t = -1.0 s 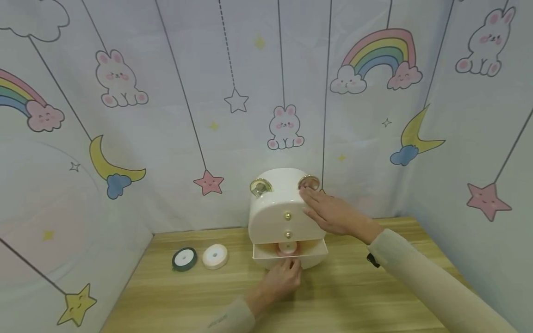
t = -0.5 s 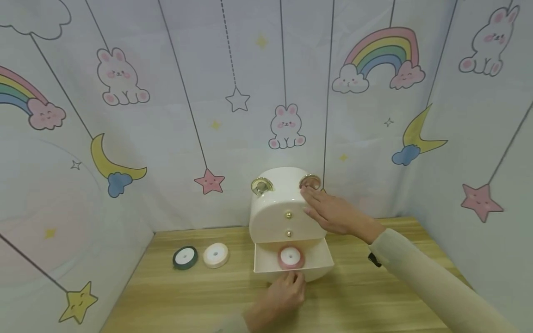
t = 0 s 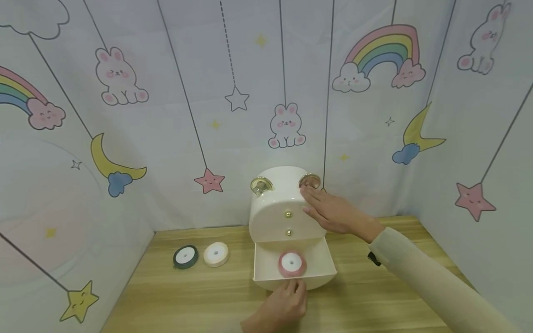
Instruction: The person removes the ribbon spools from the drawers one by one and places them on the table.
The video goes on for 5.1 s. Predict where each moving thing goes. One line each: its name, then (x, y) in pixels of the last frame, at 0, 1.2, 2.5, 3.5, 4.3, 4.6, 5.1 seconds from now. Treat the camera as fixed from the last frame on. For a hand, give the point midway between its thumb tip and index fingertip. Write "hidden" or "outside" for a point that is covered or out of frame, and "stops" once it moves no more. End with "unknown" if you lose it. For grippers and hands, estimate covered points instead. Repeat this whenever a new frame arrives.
pink ribbon spool: (291, 264) (291, 264) (293, 275) (296, 269) stops
left hand: (294, 285) (294, 303) (295, 273) stops

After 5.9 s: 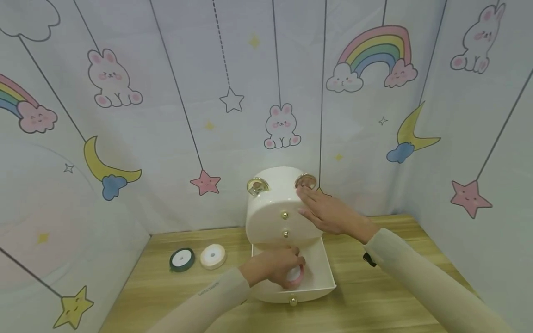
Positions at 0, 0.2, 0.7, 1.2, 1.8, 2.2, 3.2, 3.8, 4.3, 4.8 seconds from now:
pink ribbon spool: (291, 273) (291, 272) (287, 271) (275, 268) (259, 264) (240, 266) (216, 277) (203, 283) (196, 284) (194, 284)
left hand: (291, 273) (289, 273) (286, 270) (275, 267) (260, 262) (242, 266) (219, 275) (207, 280) (199, 280) (199, 279)

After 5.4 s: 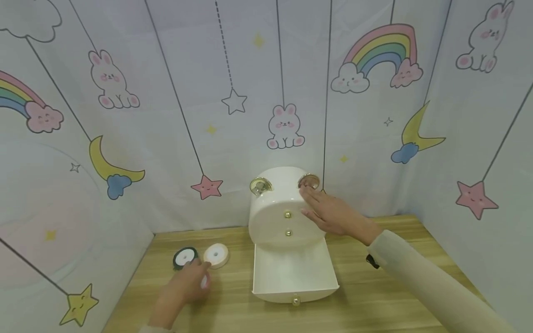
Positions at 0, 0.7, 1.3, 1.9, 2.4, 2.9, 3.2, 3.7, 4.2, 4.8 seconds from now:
white bottom drawer with gold knob: (295, 273) (295, 273) (295, 273) (295, 273) (295, 273) (295, 273) (295, 272) (294, 272) (293, 269) (290, 262)
left hand: (206, 272) (232, 267) (252, 273) (270, 287) (288, 303) (300, 317) (295, 304) (292, 302) (291, 295) (288, 278)

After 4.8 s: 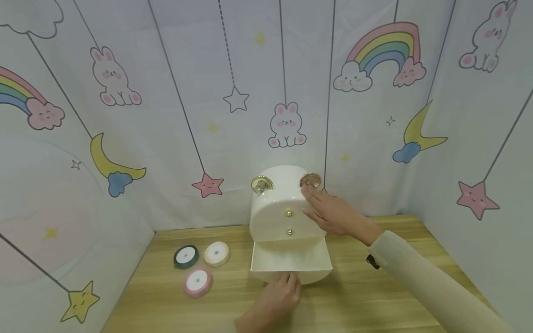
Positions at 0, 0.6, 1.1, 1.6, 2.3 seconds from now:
white bottom drawer with gold knob: (291, 261) (292, 255) (291, 250) (290, 246) (288, 244)
left hand: (289, 277) (289, 264) (288, 258) (286, 251) (286, 247)

